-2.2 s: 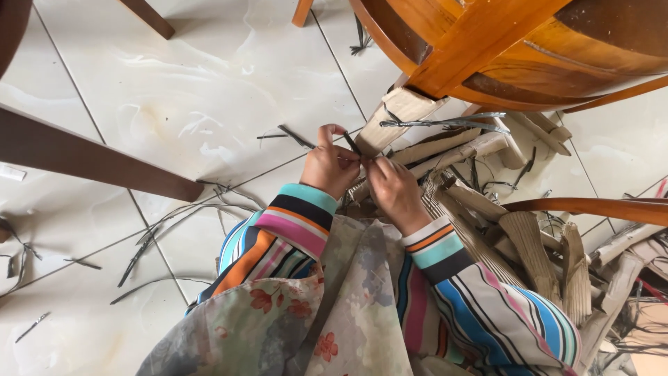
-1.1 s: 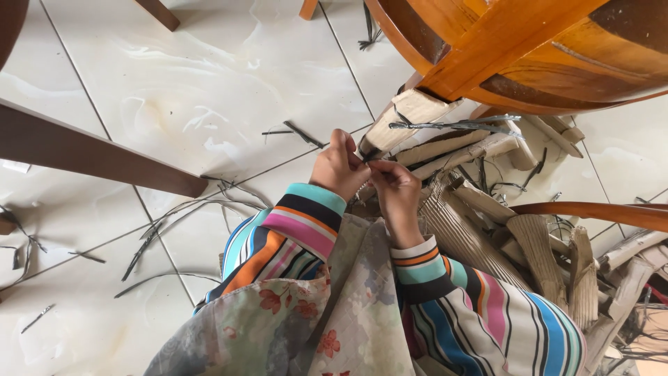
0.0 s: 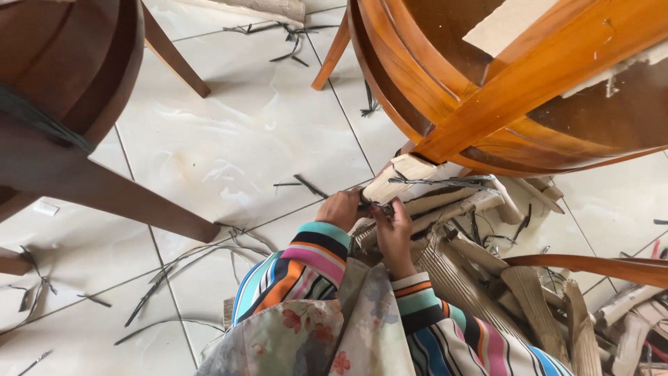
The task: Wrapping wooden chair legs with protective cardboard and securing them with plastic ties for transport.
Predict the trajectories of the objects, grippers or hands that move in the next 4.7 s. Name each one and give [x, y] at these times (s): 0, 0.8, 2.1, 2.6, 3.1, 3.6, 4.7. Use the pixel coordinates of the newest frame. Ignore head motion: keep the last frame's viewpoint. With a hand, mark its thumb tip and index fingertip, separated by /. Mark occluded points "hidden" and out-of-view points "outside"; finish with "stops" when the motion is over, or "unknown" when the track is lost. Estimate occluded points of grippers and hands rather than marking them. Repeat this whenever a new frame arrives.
thick black plastic tie: [374, 205] [359, 188] stops
knotted bunch of plastic ties: [224, 238] [224, 238] [238, 228] [281, 183] [281, 189] [267, 182] [283, 183]
left hand: [368, 215]/[360, 194] [358, 218]/[338, 187] [272, 328]/[267, 305] [275, 321]/[270, 302] [238, 244]/[247, 225] [242, 219]/[241, 191] [313, 231]/[310, 230]
right hand: [369, 208]/[382, 196] [357, 187]/[386, 175] [276, 260]/[258, 227] [286, 214]/[279, 194] [283, 219]/[274, 203] [275, 218]/[267, 193] [437, 227]/[437, 222]

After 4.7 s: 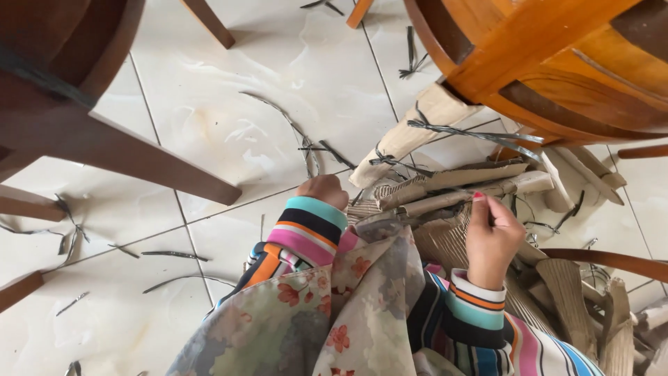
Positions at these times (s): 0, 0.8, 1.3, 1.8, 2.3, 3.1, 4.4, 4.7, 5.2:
thin black plastic tie: hidden [377, 169] [372, 149] [389, 134] [362, 172] [361, 156] [358, 160] [361, 158] [359, 166]
left hand: [339, 195]/[336, 194] [374, 156]/[389, 152] [358, 148]/[365, 140] [380, 121]/[393, 128] [352, 186]/[352, 188] [358, 165]/[353, 166] [354, 156]/[359, 153] [354, 150]/[360, 147] [352, 167]/[357, 163]
right hand: [480, 199]/[480, 192] [420, 147]/[425, 165] [417, 152]/[412, 158] [416, 147]/[409, 139] [390, 184]/[391, 181] [368, 162]/[371, 163] [369, 164]/[358, 162] [367, 168]/[352, 165] [365, 177]/[359, 174]

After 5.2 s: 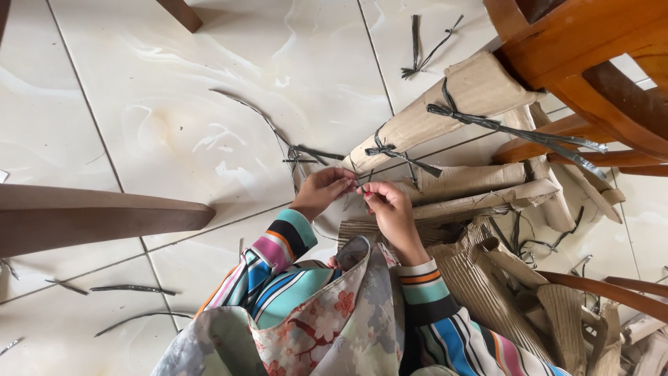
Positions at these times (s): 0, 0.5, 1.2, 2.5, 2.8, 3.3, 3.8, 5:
thin black plastic tie: [358, 181] [361, 177] [363, 168] [362, 170] [365, 174] [360, 175] [363, 167] [357, 165]
left hand: [349, 181]/[355, 176] [334, 161]/[340, 166] [357, 152]/[362, 158] [354, 164]/[350, 160] [362, 168]/[359, 168] [363, 174]/[364, 170] [360, 169]/[359, 166] [352, 175]/[341, 152]
right hand: [365, 194]/[358, 191] [383, 191]/[380, 177] [372, 181]/[365, 189] [370, 175]/[369, 179] [372, 178]/[370, 183] [364, 184]/[359, 182] [364, 174]/[360, 177] [367, 172]/[360, 169]

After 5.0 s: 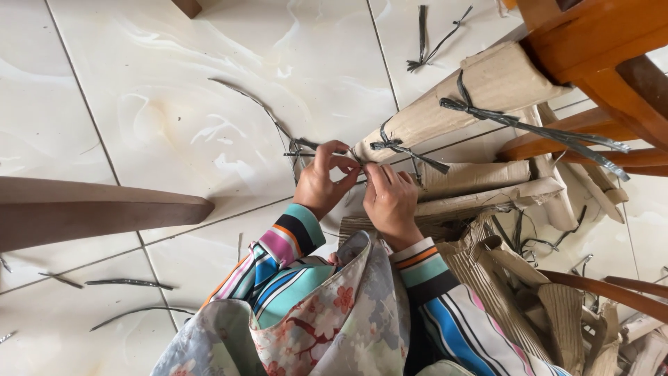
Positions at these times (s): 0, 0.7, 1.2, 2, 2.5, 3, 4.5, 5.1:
knotted bunch of plastic ties: [293, 145] [293, 145] [293, 145] [293, 145] [287, 151] [294, 171] stops
left hand: [354, 172]/[344, 148] [352, 171]/[333, 149] [347, 171]/[331, 151] [308, 229]/[305, 214] [297, 223]/[297, 205] [350, 221]/[338, 205] [473, 212]/[450, 246] [377, 139]/[403, 142]
right hand: [370, 169]/[363, 165] [361, 176]/[359, 170] [368, 175]/[361, 169] [310, 197]/[314, 194] [299, 183]/[302, 178] [364, 204]/[364, 205] [430, 238]/[428, 236] [422, 155]/[423, 160]

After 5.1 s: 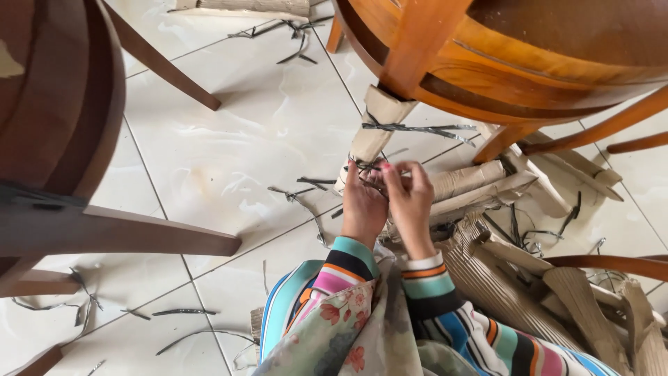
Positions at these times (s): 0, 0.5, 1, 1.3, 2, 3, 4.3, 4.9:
rolled corrugated cardboard sleeve: [464, 180] [464, 180] [464, 180] [464, 180] [449, 203] [418, 263] [468, 217] [441, 187]
long folded cardboard strip: [482, 194] [482, 194] [482, 194] [482, 194] [482, 194] [482, 194] [459, 288] [461, 277]
left hand: [349, 160]/[373, 159] [342, 160]/[364, 157] [370, 155]/[375, 148] [437, 224]/[432, 208] [395, 237]/[395, 234] [440, 257]/[480, 244] [463, 240]/[442, 212] [451, 209]/[454, 191]
right hand: [380, 164]/[384, 168] [343, 160]/[362, 157] [368, 166]/[375, 141] [456, 230]/[457, 219] [415, 233]/[422, 195] [489, 273]/[465, 260] [502, 209]/[494, 189] [493, 188]/[482, 177]

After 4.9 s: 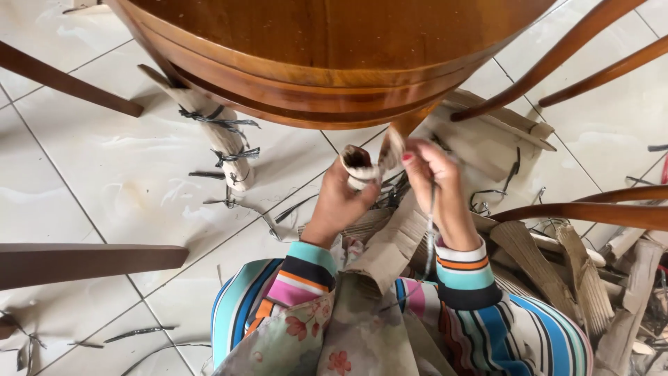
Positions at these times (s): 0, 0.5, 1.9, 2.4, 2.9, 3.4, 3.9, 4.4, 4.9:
orange wooden chair: [324, 52] [324, 52] [320, 56] [355, 52] [379, 32] [377, 16] [371, 12] [345, 28] [343, 40]
rolled corrugated cardboard sleeve: [368, 164] [379, 162] [359, 124] [371, 139] [348, 262] [401, 178] [296, 102] [379, 177] [373, 149]
long folded cardboard strip: [391, 245] [400, 231] hidden hidden hidden hidden [422, 180] stops
left hand: [374, 184]/[372, 166] [372, 176]/[369, 169] [361, 168]/[356, 164] [367, 177]/[367, 170] [361, 203]/[346, 202] [370, 167]/[349, 160] [338, 125]/[310, 94] [366, 197]/[366, 171] [377, 170]/[363, 148]
right hand: [405, 157]/[395, 148] [405, 282]/[386, 229] [398, 143]/[399, 129] [393, 137]/[407, 129] [381, 164]/[408, 149] [377, 168]/[406, 152] [364, 173]/[383, 164] [375, 200]/[368, 178] [384, 167]/[393, 166]

